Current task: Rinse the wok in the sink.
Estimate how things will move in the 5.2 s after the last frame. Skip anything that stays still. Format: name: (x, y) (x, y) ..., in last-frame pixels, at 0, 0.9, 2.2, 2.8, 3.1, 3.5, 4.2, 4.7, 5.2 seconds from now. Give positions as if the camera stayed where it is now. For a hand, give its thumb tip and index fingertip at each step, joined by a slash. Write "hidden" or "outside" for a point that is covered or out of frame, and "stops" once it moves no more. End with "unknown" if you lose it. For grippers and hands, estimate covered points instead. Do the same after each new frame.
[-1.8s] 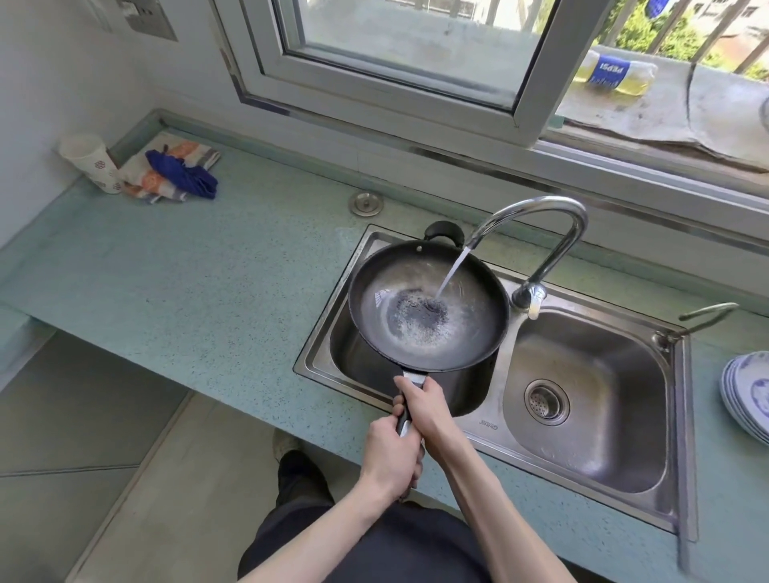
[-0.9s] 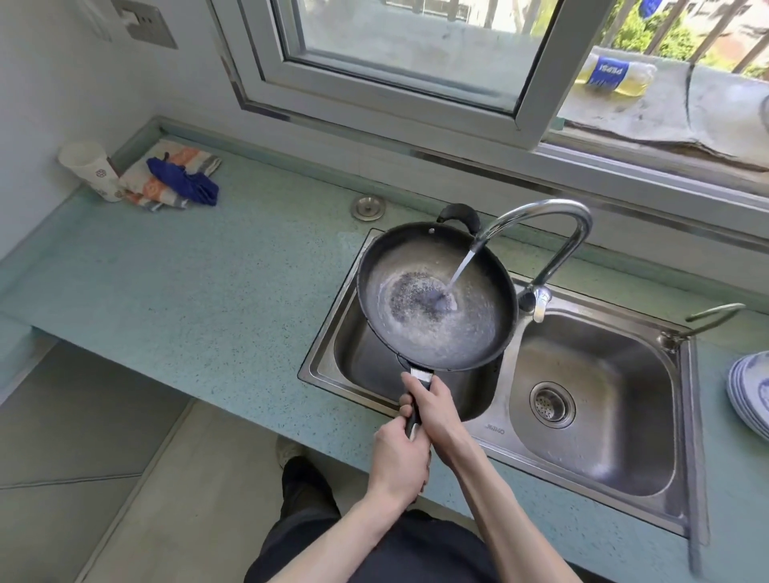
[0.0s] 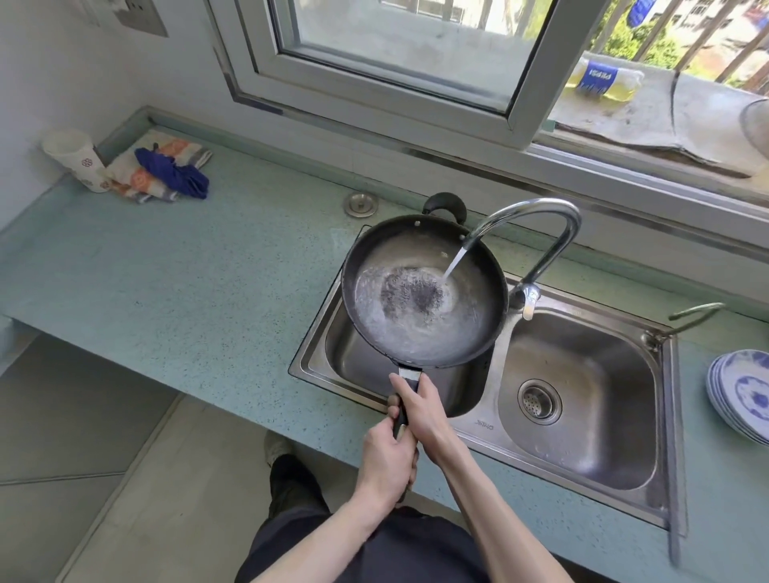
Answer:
black wok with long handle: (424, 293) (436, 306) (419, 286) (397, 267) (391, 260) (385, 258) (385, 264) (398, 283) (423, 306)
left hand: (411, 423)/(415, 441) (417, 428)/(421, 447) (387, 409)/(378, 388) (369, 395)/(362, 379) (360, 390)/(353, 380) (352, 389)/(344, 387) (351, 390)/(347, 390) (387, 412)/(386, 423) (408, 425)/(407, 439)
right hand: (391, 377)/(405, 387) (404, 385)/(414, 397) (364, 363)/(374, 378) (345, 346)/(360, 360) (340, 349)/(351, 356) (332, 350)/(343, 356) (328, 354)/(346, 356) (361, 374)/(362, 392) (391, 389)/(400, 392)

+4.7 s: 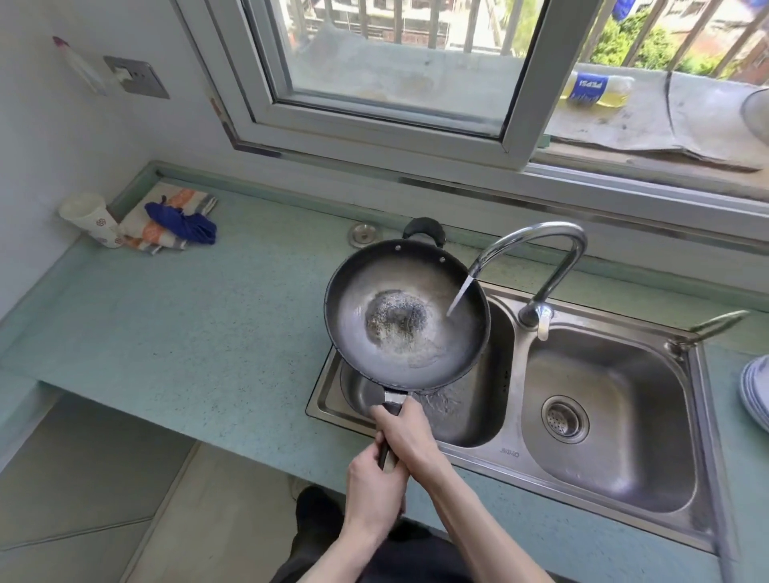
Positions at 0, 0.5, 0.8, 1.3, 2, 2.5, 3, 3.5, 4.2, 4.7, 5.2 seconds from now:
black wok with long handle: (406, 317) (434, 338) (437, 338) (444, 343) (440, 368) (416, 365) (391, 373) (411, 352) (426, 348) (419, 344) hidden
left hand: (407, 453)/(407, 464) (430, 464)/(429, 481) (437, 467)/(424, 489) (441, 485)/(428, 502) (392, 518)/(374, 526) (378, 510)/(356, 501) (387, 547)/(374, 536) (388, 495)/(383, 514) (409, 496)/(413, 505) (418, 502)/(419, 508) unknown
right hand: (377, 413)/(380, 431) (409, 426)/(418, 428) (401, 421)/(409, 435) (405, 429)/(422, 439) (385, 454)/(389, 471) (375, 422)/(386, 451) (365, 441)/(380, 455) (375, 433)/(378, 454) (383, 439)/(392, 453) (382, 433)/(385, 448) unknown

